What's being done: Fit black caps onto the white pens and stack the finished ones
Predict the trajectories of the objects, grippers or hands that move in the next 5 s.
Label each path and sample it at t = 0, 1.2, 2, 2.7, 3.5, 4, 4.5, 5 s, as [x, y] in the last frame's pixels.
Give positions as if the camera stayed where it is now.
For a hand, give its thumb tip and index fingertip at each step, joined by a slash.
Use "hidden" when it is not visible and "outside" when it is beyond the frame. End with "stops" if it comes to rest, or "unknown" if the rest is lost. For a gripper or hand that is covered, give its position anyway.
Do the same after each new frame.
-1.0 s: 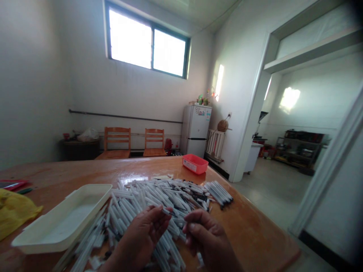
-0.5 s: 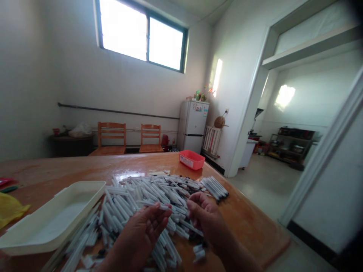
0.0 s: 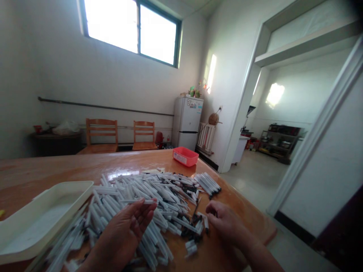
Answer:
white pen: [141, 202] [141, 203] [141, 203] [142, 204] [144, 204] [145, 204] [145, 203] [148, 204]
left hand: [144, 204]/[145, 203] [147, 204]/[147, 204] [148, 203]/[147, 204] [152, 205]/[150, 206] [155, 205]/[152, 207] [156, 204]/[153, 206] stops
right hand: [210, 216]/[208, 217] [212, 233]/[211, 236] [162, 212]/[164, 210] [163, 212]/[165, 214] [162, 213]/[165, 214] [164, 209]/[164, 218] [165, 210]/[166, 216] [168, 208]/[167, 219]

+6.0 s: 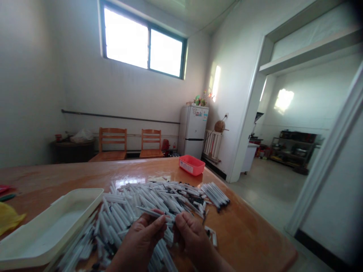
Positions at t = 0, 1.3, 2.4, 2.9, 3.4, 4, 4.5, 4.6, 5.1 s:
white pen: [156, 215] [155, 212] [168, 219] [172, 223] [183, 241] [186, 244] stops
translucent pen cap: hidden [216, 240] [218, 236] [223, 234] [206, 240] [206, 242] [201, 240] [201, 240] [197, 241]
left hand: [168, 218]/[163, 215] [160, 213]/[162, 209] [169, 222]/[169, 216] [174, 223]/[174, 222] [182, 241]/[182, 242] [184, 245]/[183, 245] [184, 245]/[184, 245] [183, 245]/[184, 245] [183, 244]/[182, 248]
right hand: [178, 216]/[177, 233] [209, 201]/[205, 210] [222, 240]/[222, 242] [225, 235]/[228, 244] [214, 239]/[211, 239] [213, 238]/[211, 239] [207, 237]/[203, 238] [207, 239]/[202, 237] [203, 241]/[199, 239]

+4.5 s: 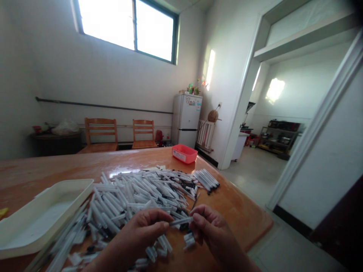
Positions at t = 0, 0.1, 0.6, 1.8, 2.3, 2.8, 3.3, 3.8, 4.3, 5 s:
white pen: [175, 223] [174, 223] [173, 224] [172, 215] [171, 208] [159, 196] [194, 170] [210, 176] stops
translucent pen cap: [191, 219] [190, 219] [186, 220] [187, 209] [184, 198] [160, 179] [190, 158] hidden hidden hidden
left hand: [173, 224]/[174, 224] [173, 224]/[174, 224] [173, 224]/[172, 227] [170, 214]/[167, 220] [169, 208]/[168, 212] [164, 204]/[163, 197] [160, 201]/[154, 193] [159, 201]/[155, 196] stops
right hand: [196, 216]/[192, 217] [195, 217]/[191, 216] [191, 219]/[189, 218] [193, 207]/[187, 208] [189, 204]/[184, 206] [159, 215]/[158, 217] [198, 184]/[197, 187] [216, 182]/[215, 184] [216, 181]/[215, 184] [215, 180]/[213, 181]

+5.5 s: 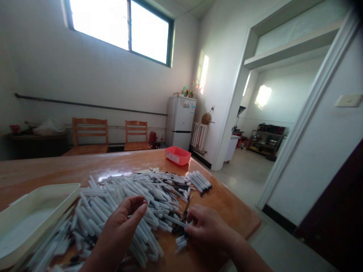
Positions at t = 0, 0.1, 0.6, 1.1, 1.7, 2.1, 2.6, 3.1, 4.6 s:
white pen: [177, 221] [177, 221] [181, 217] [168, 224] [143, 212] [142, 211] [144, 215] [154, 219] [164, 223]
thin ink refill: hidden hidden hidden hidden hidden hidden [171, 196] [189, 201] [174, 209]
left hand: [148, 204]/[145, 200] [148, 204]/[146, 200] [154, 208]/[153, 206] [167, 217]/[172, 220] [150, 202]/[151, 207] [149, 201]/[149, 209] [152, 205]/[153, 211] [161, 217]/[164, 218] [166, 228]/[172, 231]
right hand: [191, 229]/[191, 224] [191, 229]/[190, 226] [199, 223]/[202, 226] [183, 241]/[185, 243] [197, 204]/[196, 206] [177, 208]/[178, 204] [174, 199]/[174, 205] [198, 179]/[195, 187] [184, 194]/[183, 204]

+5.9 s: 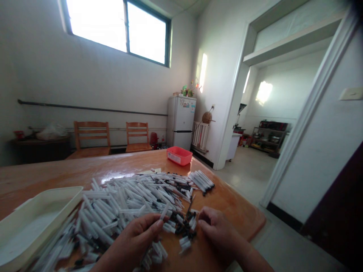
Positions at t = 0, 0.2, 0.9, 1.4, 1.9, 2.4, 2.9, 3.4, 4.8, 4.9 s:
white pen: [159, 221] [160, 220] [160, 224] [166, 231] [167, 231] [167, 231] [167, 231] [167, 233] [156, 211] [156, 212]
small black pen cap: hidden hidden hidden [187, 213] [181, 213] [181, 215] [180, 217] [179, 223] hidden hidden
left hand: [166, 221]/[171, 223] [166, 221]/[171, 223] [167, 224]/[173, 227] [172, 237]/[181, 231] [172, 238]/[181, 229] [171, 238]/[181, 230] [172, 238]/[179, 241] [172, 239]/[175, 247] [157, 217]/[160, 219] [157, 218]/[160, 219]
right hand: [203, 224]/[200, 226] [202, 234]/[197, 233] [198, 232]/[200, 233] [190, 215]/[189, 211] [184, 216]/[184, 213] [184, 218]/[184, 215] [183, 221]/[182, 217] [181, 224]/[182, 221] [164, 197]/[173, 206] [164, 196]/[176, 207]

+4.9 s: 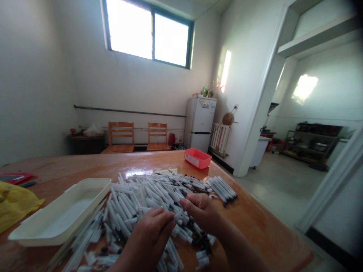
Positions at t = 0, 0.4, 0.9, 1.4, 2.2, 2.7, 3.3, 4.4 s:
white pen: [174, 216] [171, 215] [173, 212] [173, 214] [159, 201] [159, 201] [149, 201] [147, 200]
small black pen cap: hidden hidden hidden hidden [165, 187] [164, 186] [146, 181] [132, 192]
left hand: [174, 223]/[177, 224] [172, 219]/[175, 221] [172, 219]/[174, 225] [171, 219]/[173, 225] [164, 207]/[164, 200] [164, 206]/[163, 199] [154, 197]/[155, 195] [147, 196]/[145, 197]
right hand: [182, 202]/[194, 215] [182, 201]/[181, 210] [186, 194]/[185, 211] [181, 203]/[186, 214] [202, 224]/[201, 224] [199, 228]/[198, 225] [189, 217]/[191, 217] [181, 206]/[183, 206]

